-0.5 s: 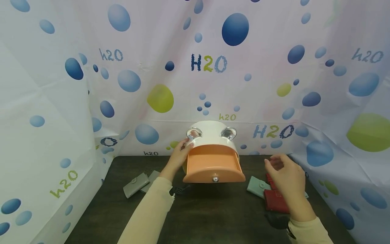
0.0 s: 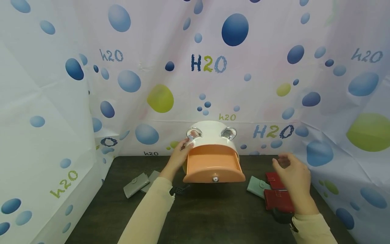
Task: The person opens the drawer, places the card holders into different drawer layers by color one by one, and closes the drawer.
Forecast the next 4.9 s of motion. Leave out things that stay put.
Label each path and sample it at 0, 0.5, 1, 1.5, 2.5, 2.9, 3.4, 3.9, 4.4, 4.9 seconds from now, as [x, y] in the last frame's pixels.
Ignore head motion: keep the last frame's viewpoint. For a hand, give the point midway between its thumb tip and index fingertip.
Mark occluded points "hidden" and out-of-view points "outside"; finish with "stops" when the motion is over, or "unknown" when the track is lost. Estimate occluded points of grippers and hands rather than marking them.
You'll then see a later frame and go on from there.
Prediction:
right hand: [276, 159] [277, 160] [280, 164] [279, 168] [274, 180] [274, 179] [275, 179] [274, 182] [275, 181] [277, 176]

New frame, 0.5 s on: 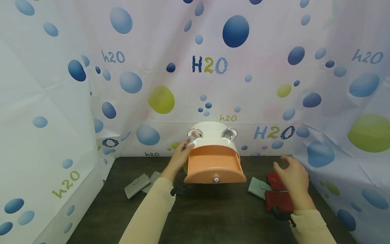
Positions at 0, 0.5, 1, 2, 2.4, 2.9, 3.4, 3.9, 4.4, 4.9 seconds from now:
red card holder: [275, 182] [275, 182] [275, 182] [275, 182] [274, 181] [275, 181] [275, 182] [275, 182] [276, 175] [277, 169]
right hand: [278, 161] [281, 164] [280, 168] [275, 181] [275, 180] [276, 180] [275, 183] [276, 182] [278, 176] [279, 171]

